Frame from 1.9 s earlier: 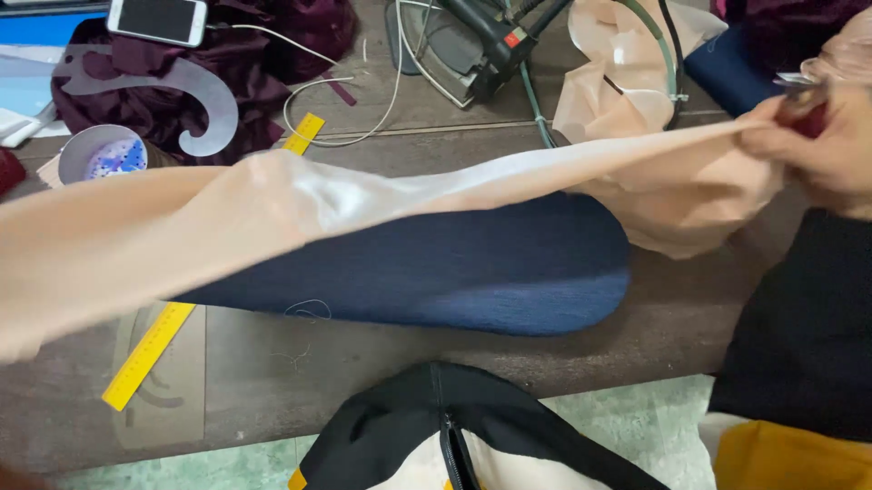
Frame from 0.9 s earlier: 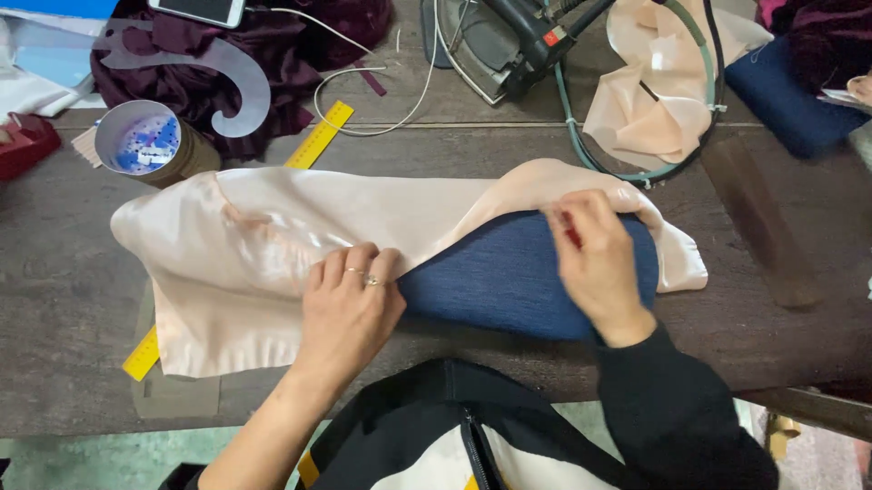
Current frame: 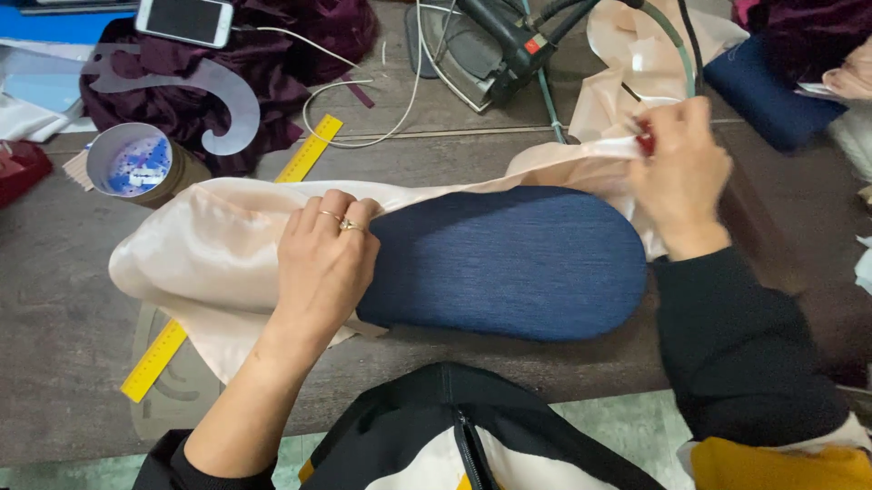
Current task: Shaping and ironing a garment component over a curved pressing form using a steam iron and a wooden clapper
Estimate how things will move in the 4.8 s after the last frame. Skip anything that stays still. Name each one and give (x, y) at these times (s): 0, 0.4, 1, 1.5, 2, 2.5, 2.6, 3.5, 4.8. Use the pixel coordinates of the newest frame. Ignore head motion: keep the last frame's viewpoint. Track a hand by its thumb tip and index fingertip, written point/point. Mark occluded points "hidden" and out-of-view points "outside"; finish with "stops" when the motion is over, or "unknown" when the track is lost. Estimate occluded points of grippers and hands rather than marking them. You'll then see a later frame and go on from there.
peach satin garment piece: (361, 197) (381, 213) (395, 241) (422, 242) (426, 233) (402, 239) (402, 238) (403, 231) (417, 252)
red thread snips: (644, 139) (711, 225) (691, 346) (707, 296) (655, 188) (482, 148) (473, 168) stops
left hand: (356, 229)/(368, 210) (365, 273)/(382, 248) (408, 326)/(422, 278) (411, 343)/(419, 290) (428, 293)/(424, 288) (423, 301)/(395, 272) (420, 303)/(386, 277) (422, 272)/(401, 243) (413, 384)/(408, 339)
right hand: (636, 146)/(650, 124) (694, 220)/(706, 211) (668, 352)/(666, 308) (678, 282)/(670, 274) (643, 199)/(648, 176) (488, 167)/(474, 141) (474, 120)/(464, 96) (622, 191)/(611, 232) (654, 266)/(650, 290)

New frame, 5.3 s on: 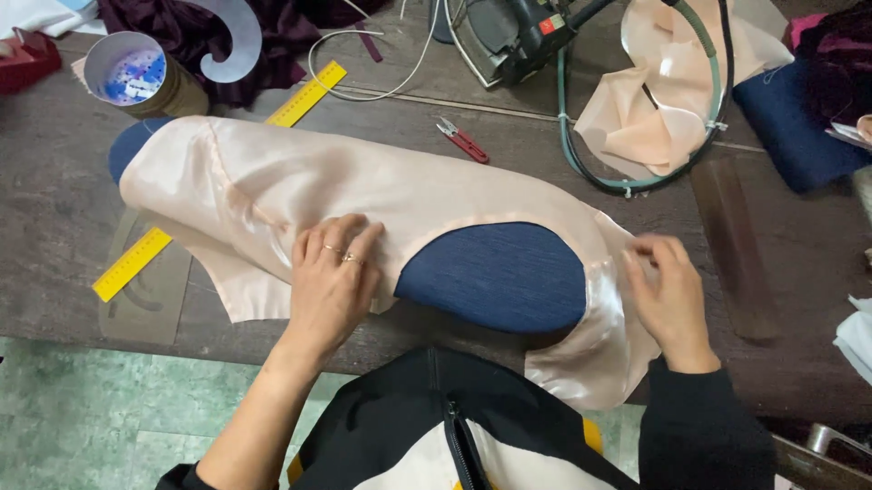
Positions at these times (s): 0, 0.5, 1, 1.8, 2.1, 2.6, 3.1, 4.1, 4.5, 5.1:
peach satin garment piece: (388, 197) (380, 187) (384, 198) (384, 198) (384, 198) (384, 198) (361, 212) (389, 199) stops
steam iron: (507, 33) (507, 33) (499, 20) (604, 231) (629, 267) (734, 329) (520, 228) (702, 305) (622, 134) (487, 23)
left hand: (366, 262)/(379, 229) (369, 255)/(378, 221) (374, 258)/(380, 225) (394, 250)/(404, 231) (391, 253)/(401, 231) (372, 257)/(380, 243) (339, 273)/(346, 261) (337, 256)/(344, 255) (357, 231)/(358, 218) (357, 221)/(361, 206)
right hand: (626, 256)/(630, 248) (597, 81)/(585, 62) outside (591, 210)/(637, 212) (618, 242)/(642, 265) (758, 292)/(795, 338) (509, 246)/(572, 223) (692, 261)/(768, 310) (611, 69)/(682, 122) outside

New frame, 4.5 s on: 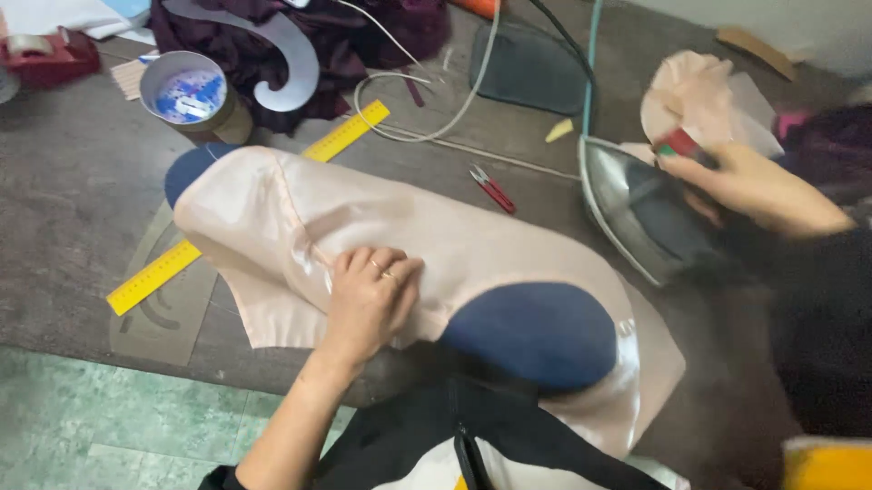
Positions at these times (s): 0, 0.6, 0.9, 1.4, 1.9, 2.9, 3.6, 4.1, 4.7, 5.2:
peach satin garment piece: (429, 242) (429, 242) (429, 242) (429, 242) (429, 242) (429, 242) (429, 242) (439, 255) (397, 220) (391, 245)
steam iron: (657, 211) (526, 85) (533, 111) stops
dark wooden clapper: (724, 279) (724, 279) (724, 279) (722, 280) (647, 275) (613, 298) (700, 311) (713, 330) stops
left hand: (415, 275)/(418, 263) (418, 267)/(422, 253) (421, 270)/(426, 258) (418, 281)/(422, 275) (414, 284)/(418, 279) (410, 280)/(417, 271) (421, 292)/(427, 282) (395, 300)/(398, 293) (282, 197)/(281, 198) (542, 304)/(551, 279)
right hand: (656, 158)/(715, 212) (516, 40)/(527, 61) (755, 200)/(753, 199) (709, 315)/(742, 308) (683, 305)/(685, 257) (643, 337)/(648, 288) (695, 346)/(726, 337) (619, 375)/(643, 329) (599, 297)/(586, 305) (569, 284)/(563, 305)

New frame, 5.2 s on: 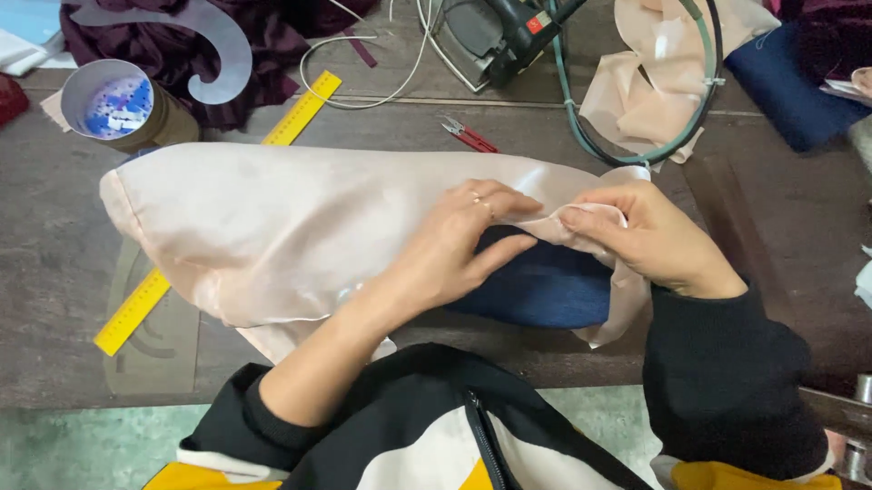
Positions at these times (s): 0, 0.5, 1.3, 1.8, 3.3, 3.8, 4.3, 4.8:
peach satin garment piece: (361, 220) (364, 217) (354, 212) (375, 216) (386, 212) (384, 213) (379, 218) (389, 228)
red thread snips: (470, 136) (470, 136) (470, 124) (639, 280) (582, 272) (572, 261) (628, 255) (688, 242)
left hand: (534, 241)/(539, 211) (517, 232)/(517, 231) (515, 244)/(518, 241) (559, 278)/(551, 276) (547, 235)/(544, 252) (546, 236)/(542, 250) (525, 273)/(533, 250) (290, 212)/(272, 217)
right hand: (563, 215)/(562, 241) (501, 127)/(509, 128) (472, 143)/(479, 129) (600, 281)/(600, 268) (597, 248)/(558, 263) (586, 252)/(563, 266) (589, 258)/(597, 243) (651, 235)/(655, 232)

